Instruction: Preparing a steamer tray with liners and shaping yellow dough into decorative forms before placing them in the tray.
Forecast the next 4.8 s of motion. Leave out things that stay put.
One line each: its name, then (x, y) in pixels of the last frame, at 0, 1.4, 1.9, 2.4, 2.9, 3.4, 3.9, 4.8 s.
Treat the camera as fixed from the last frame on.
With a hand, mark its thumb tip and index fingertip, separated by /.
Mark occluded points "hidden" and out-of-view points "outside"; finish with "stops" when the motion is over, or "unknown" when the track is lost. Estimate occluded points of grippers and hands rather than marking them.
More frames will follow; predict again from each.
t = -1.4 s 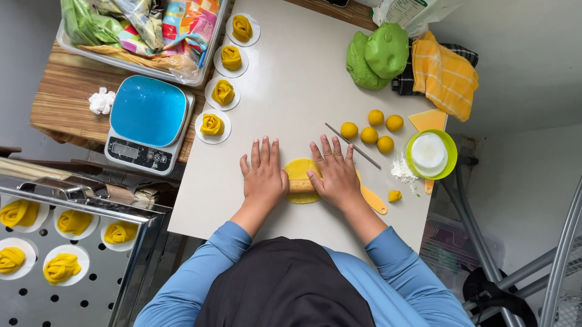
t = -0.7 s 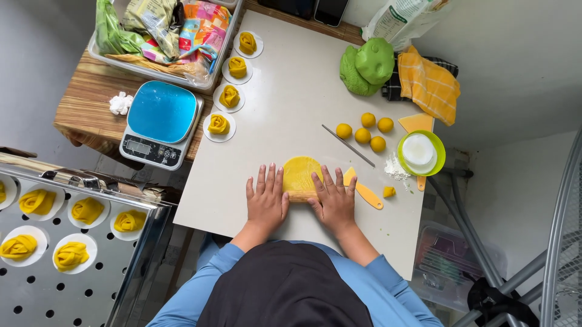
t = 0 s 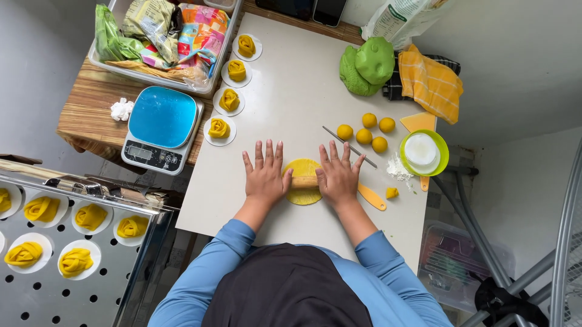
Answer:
wooden rolling pin: (304, 182) (304, 177) (306, 201) (368, 188) (373, 184) (367, 180) (342, 181) (296, 184)
flat yellow dough sheet: (303, 181) (304, 181) (306, 181) (306, 181) (307, 188) (295, 177) (295, 177) (295, 168)
left hand: (292, 170)/(281, 143) (291, 168)/(274, 142) (290, 210)/(284, 185) (301, 172)/(302, 151) (305, 169)/(305, 170) (276, 185)/(262, 161) (281, 190)/(267, 164) (270, 171)/(269, 143)
right hand: (317, 168)/(320, 147) (311, 165)/(326, 140) (318, 209)/(324, 192) (362, 214)/(362, 197) (368, 208)/(364, 195) (362, 207)/(361, 195) (340, 205)/(349, 190) (307, 184)/(317, 159)

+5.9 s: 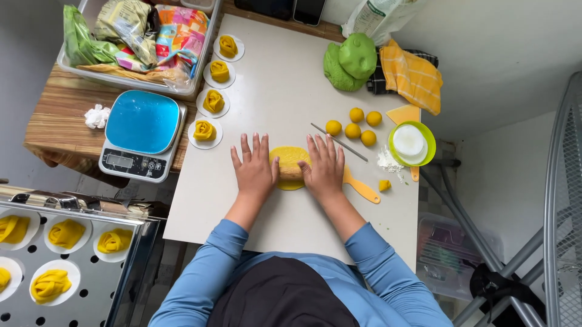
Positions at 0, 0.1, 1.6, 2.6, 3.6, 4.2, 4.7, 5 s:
wooden rolling pin: (290, 173) (289, 175) (289, 150) (290, 185) (288, 156) (285, 150) (288, 161) (289, 172)
left hand: (276, 158)/(266, 136) (278, 161)/(267, 139) (274, 119)/(252, 101) (283, 185)/(259, 163) (281, 133)/(258, 107) (275, 117)/(250, 97) (276, 143)/(253, 122) (278, 165)/(259, 142)
right hand: (298, 161)/(308, 138) (295, 165)/(306, 141) (293, 121)/(311, 97) (297, 186)/(310, 159) (297, 128)/(310, 106) unknown

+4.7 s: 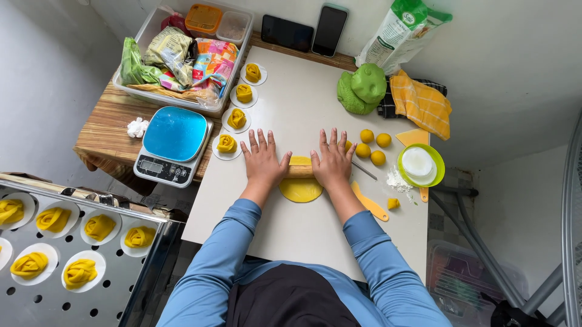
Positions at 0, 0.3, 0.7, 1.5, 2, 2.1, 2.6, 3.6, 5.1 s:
wooden rolling pin: (300, 171) (301, 180) (301, 192) (299, 167) (300, 169) (299, 171) (300, 190) (297, 157) (328, 148)
left hand: (290, 153)/(270, 134) (291, 174)/(275, 152) (294, 200)/(276, 174) (296, 152)/(273, 126) (296, 151)/(272, 129) (294, 158)/(273, 136) (291, 197)/(277, 174) (291, 139)/(273, 115) (292, 177)/(283, 159)
right hand: (312, 152)/(322, 132) (314, 169)/(319, 151) (309, 200)/(322, 178) (302, 149)/(318, 130) (304, 150)/(320, 131) (305, 155)/(318, 137) (309, 199)/(322, 175) (296, 139)/(314, 114) (311, 163)/(311, 153)

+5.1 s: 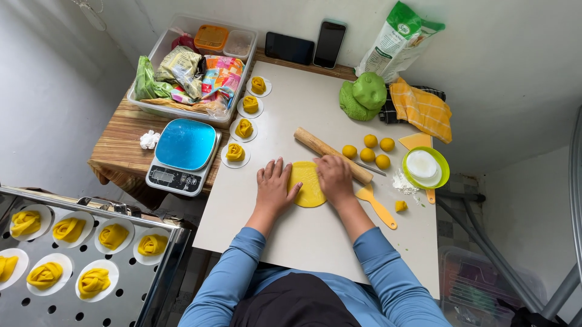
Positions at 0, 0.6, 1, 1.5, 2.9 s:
flat yellow dough sheet: (307, 184) (305, 184) (304, 192) (324, 197) (314, 181)
left hand: (300, 182)/(290, 165) (297, 182)/(288, 163) (300, 189)/(297, 166) (317, 193)/(323, 187) (295, 178)/(294, 177)
right hand: (317, 168)/(317, 159) (305, 165)/(309, 163) (306, 181)/(305, 181) (321, 202)/(329, 189) (327, 172)/(332, 160)

